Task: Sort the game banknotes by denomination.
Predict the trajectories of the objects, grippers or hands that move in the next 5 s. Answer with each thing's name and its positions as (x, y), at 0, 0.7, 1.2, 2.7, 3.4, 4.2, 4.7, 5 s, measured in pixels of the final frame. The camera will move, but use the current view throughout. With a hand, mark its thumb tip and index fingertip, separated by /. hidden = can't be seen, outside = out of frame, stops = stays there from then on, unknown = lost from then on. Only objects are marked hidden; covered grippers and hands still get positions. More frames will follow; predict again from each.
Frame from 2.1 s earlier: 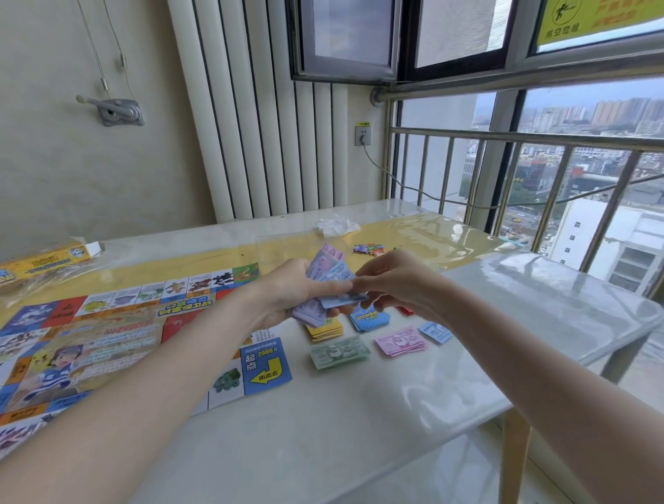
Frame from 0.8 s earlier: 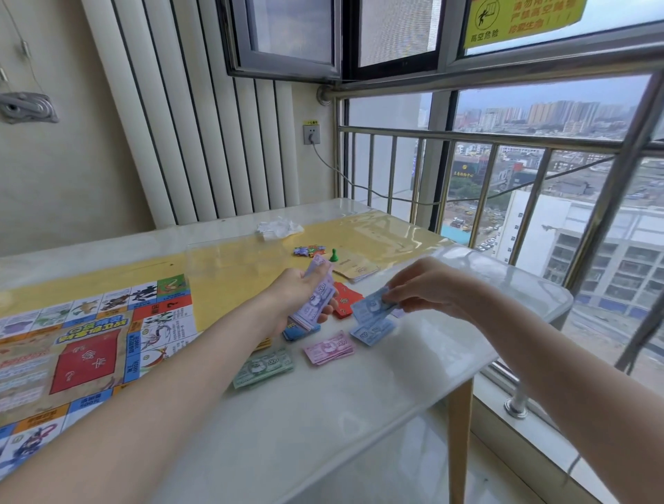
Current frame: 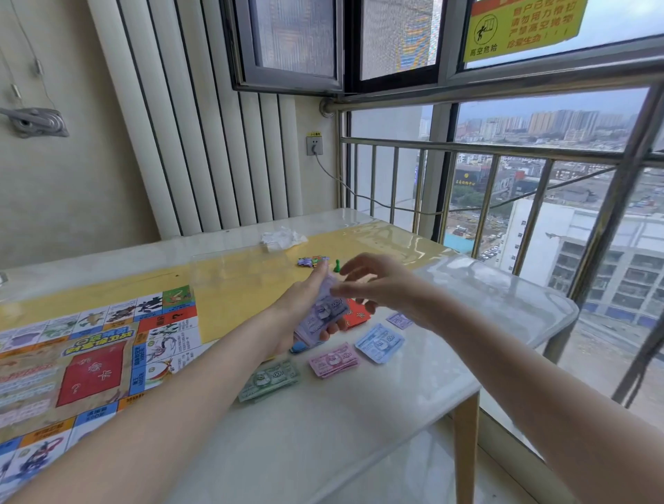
stack of mixed game banknotes: (322, 310) (336, 286) (333, 277) (318, 279) (336, 287) (312, 310) (284, 305) (275, 305)
blue game banknote: hidden hidden hidden (344, 290) (355, 314) (380, 351) stops
pink game banknote: hidden hidden hidden hidden (343, 292) (322, 324) (314, 329) (327, 347)
left hand: (329, 256)/(352, 301) (343, 265)/(367, 284) (339, 284)/(349, 279) (332, 291)/(335, 284) (352, 304)/(350, 296) (331, 328)/(330, 316) (298, 319)/(299, 308) (289, 318)/(286, 306)
right hand: (332, 292)/(338, 281) (344, 284)/(338, 269) (357, 280)/(359, 278) (357, 290)/(354, 289) (366, 315)/(370, 312) (347, 309)/(353, 318) (326, 319)/(325, 314) (339, 337)/(332, 325)

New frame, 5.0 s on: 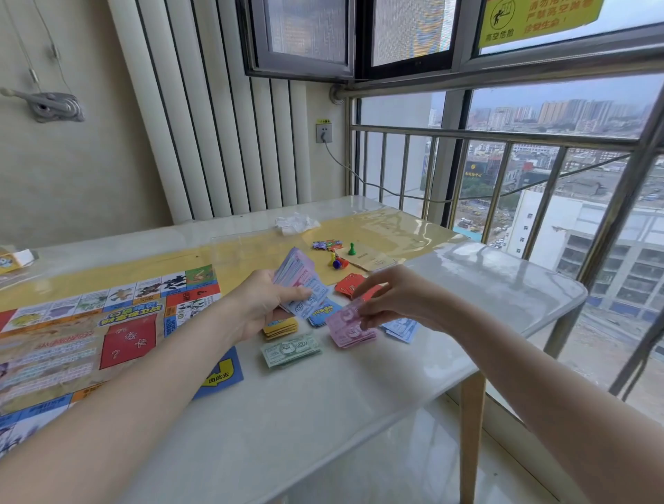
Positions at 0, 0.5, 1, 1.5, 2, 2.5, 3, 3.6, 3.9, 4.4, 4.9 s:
stack of mixed game banknotes: (299, 281) (307, 292) (310, 283) (338, 287) (328, 281) (321, 272) (349, 272) (322, 281) (318, 287) (333, 273) (363, 273)
pink game banknote: (348, 320) (355, 333) (355, 333) (355, 333) (355, 333) (355, 333) (355, 333) hidden hidden hidden hidden
blue game banknote: (306, 293) (317, 308) (365, 284) (404, 322) (404, 322) (404, 322) (404, 322) (404, 322) (404, 322) (404, 322) hidden
pink game banknote: hidden hidden (314, 292) (346, 300) (347, 297) (348, 292) (410, 278) (354, 326) (353, 333) stops
blue game banknote: hidden hidden hidden hidden hidden (323, 282) (350, 284) (323, 293) (321, 301) (362, 285) (393, 317)
green game banknote: hidden hidden hidden hidden hidden hidden hidden hidden hidden (334, 290) (366, 287)
left hand: (312, 294)/(308, 282) (321, 309)/(321, 297) (318, 288)/(329, 288) (353, 299)/(358, 292) (341, 293)/(349, 288) (334, 285)/(339, 276) (360, 281)/(364, 274) (334, 290)/(338, 282) (332, 299)/(332, 289) (344, 277)/(351, 279) (371, 277)/(378, 281)
right hand: (359, 311)/(352, 301) (338, 293)/(345, 306) (382, 277)/(379, 279) (395, 291)/(403, 291) (357, 294)/(360, 298) (364, 284)/(365, 286) (421, 275)/(424, 277) (360, 315)/(365, 313) (350, 301)/(361, 302) (375, 278)/(373, 282) (414, 300)/(398, 281)

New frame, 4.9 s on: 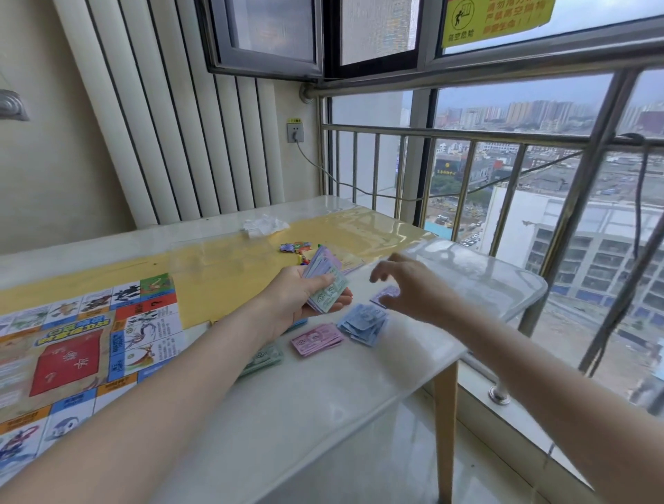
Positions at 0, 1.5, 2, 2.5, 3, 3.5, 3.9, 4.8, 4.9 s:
stack of mixed game banknotes: (325, 276) (220, 281) (220, 297) (271, 272) (328, 269) (317, 269) (294, 262) (304, 275) (306, 279)
green game banknote: (329, 291) (257, 318) (252, 359) stops
purple game banknote: hidden (220, 290) (216, 312) (277, 292) (385, 292) stops
blue game banknote: hidden hidden hidden hidden (329, 277) (321, 275) (325, 267) (357, 313) (358, 319)
left hand: (333, 280)/(340, 284) (235, 284)/(246, 282) (238, 310)/(242, 301) (284, 279)/(287, 277) (342, 275)/(344, 277) (334, 262)/(334, 268) (307, 270)/(310, 262) (319, 278)/(323, 281) (320, 283)/(324, 286)
right hand: (378, 302)/(363, 283) (271, 313)/(280, 316) (256, 294)/(264, 304) (292, 287)/(298, 284) (392, 286)/(394, 281) (335, 273)/(339, 274) (338, 266)/(335, 263) (369, 306)/(373, 307) (370, 314)/(378, 309)

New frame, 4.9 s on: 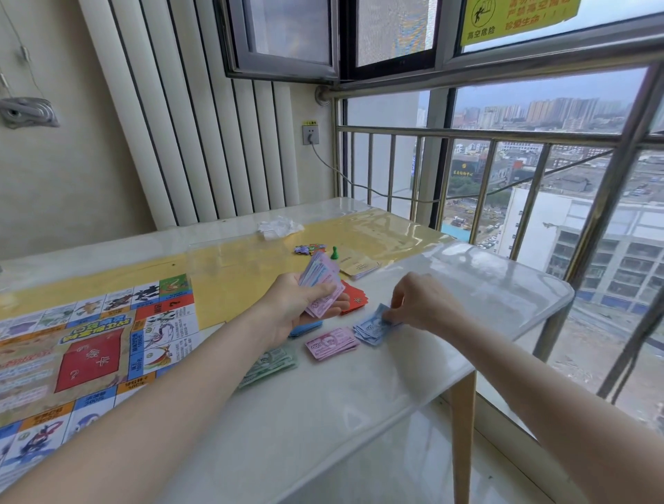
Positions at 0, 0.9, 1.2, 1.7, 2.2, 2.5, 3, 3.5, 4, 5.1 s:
stack of mixed game banknotes: (322, 282) (278, 285) (284, 291) (299, 280) (319, 286) (326, 285) (251, 278) (228, 297) (243, 286) (343, 273)
pink game banknote: (326, 293) (326, 332) (330, 345) stops
blue game banknote: hidden (280, 296) (286, 304) (305, 295) (374, 324) stops
green game banknote: hidden hidden hidden hidden (322, 297) (338, 302) (289, 313) (269, 358) stops
purple game banknote: hidden hidden hidden hidden hidden hidden (246, 290) (213, 318) (240, 308) (405, 291)
left hand: (336, 286)/(340, 289) (288, 277)/(298, 292) (296, 290)/(302, 298) (304, 280)/(316, 285) (328, 292)/(339, 291) (345, 299)/(348, 291) (261, 280)/(273, 284) (243, 311)/(245, 302) (255, 295)/(262, 291) (356, 272)/(362, 282)
right hand: (387, 318)/(394, 313) (333, 319)/(344, 328) (336, 326)/(348, 315) (322, 290)/(324, 291) (386, 318)/(387, 309) (356, 280)/(363, 286) (298, 307)/(302, 304) (271, 306)/(277, 310) (278, 296)/(276, 293) (374, 254)/(382, 265)

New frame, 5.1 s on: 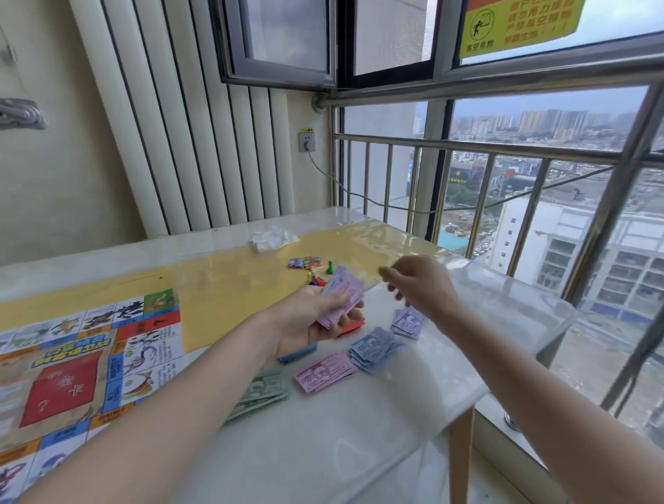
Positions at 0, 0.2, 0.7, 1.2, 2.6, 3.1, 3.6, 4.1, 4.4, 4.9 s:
stack of mixed game banknotes: (339, 295) (324, 292) (272, 301) (284, 299) (341, 287) (305, 274) (280, 293) (273, 306) (296, 294) (317, 303)
pink game banknote: (342, 299) (329, 296) (320, 361) (324, 370) (324, 370) (324, 370) (324, 370) hidden hidden hidden
purple game banknote: hidden hidden (269, 313) (281, 309) (410, 326) stops
pink game banknote: hidden hidden hidden hidden (349, 305) (331, 300) (315, 343) (323, 370) stops
blue game banknote: hidden hidden hidden hidden hidden (306, 283) (282, 307) (277, 325) (305, 315) (374, 347)
left hand: (353, 294)/(360, 305) (342, 297)/(346, 299) (287, 301)/(299, 311) (302, 296)/(307, 310) (358, 294)/(357, 291) (322, 295)/(327, 278) (289, 296)/(299, 295) (291, 320)/(291, 311) (313, 308)/(319, 302) (333, 320)/(338, 315)
right hand: (372, 274)/(380, 286) (338, 290)/(349, 296) (328, 344)/(323, 337) (298, 307)/(308, 307) (360, 295)/(363, 284) (342, 294)/(340, 282) (326, 336)/(335, 340) (316, 309)/(337, 329) (324, 311)/(329, 311) (384, 334)/(391, 323)

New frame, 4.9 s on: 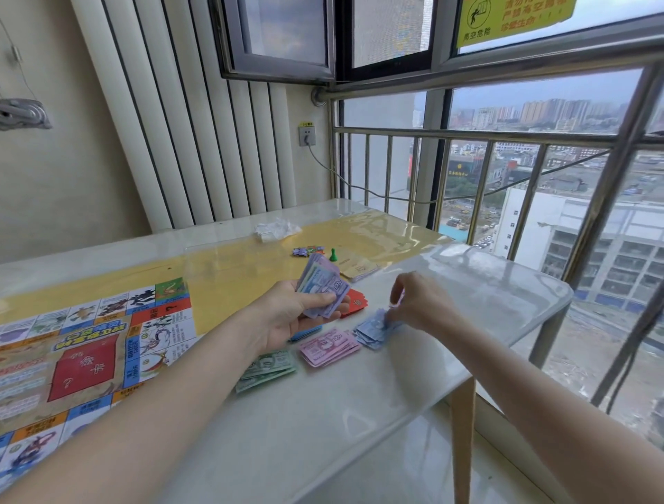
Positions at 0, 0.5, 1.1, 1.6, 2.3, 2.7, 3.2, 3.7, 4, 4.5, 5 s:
stack of mixed game banknotes: (322, 284) (315, 279) (323, 279) (338, 279) (306, 277) (320, 286) (313, 283) (274, 292) (283, 286) (256, 280) (255, 279)
purple game banknote: (328, 294) (338, 286) (401, 281) (410, 296) (410, 296) (410, 296) (410, 296) (410, 296) (410, 296) (410, 296) hidden
blue game banknote: hidden (309, 291) (326, 293) (343, 295) (357, 280) (378, 326) (373, 330) stops
pink game banknote: hidden hidden hidden hidden (314, 293) (325, 301) (336, 301) (327, 344) stops
green game banknote: hidden hidden hidden hidden hidden hidden (314, 295) (279, 309) (292, 307) (279, 303) (283, 309)
left hand: (337, 299)/(342, 295) (320, 271)/(332, 284) (339, 283)/(340, 284) (353, 285)/(355, 285) (316, 285)/(320, 282) (329, 294)/(332, 291) (323, 298)/(332, 289) (286, 313)/(292, 300) (288, 297)/(302, 298) (275, 294)/(279, 285) (274, 295)/(273, 284)
right hand: (386, 314)/(393, 304) (348, 287)/(345, 277) (410, 276)/(408, 276) (398, 261)/(406, 263) (374, 280)/(365, 273) (375, 306)/(374, 294) (342, 299)/(341, 289) (316, 312)/(322, 306) (305, 304)/(304, 296) (285, 295)/(286, 290) (289, 299)/(283, 288)

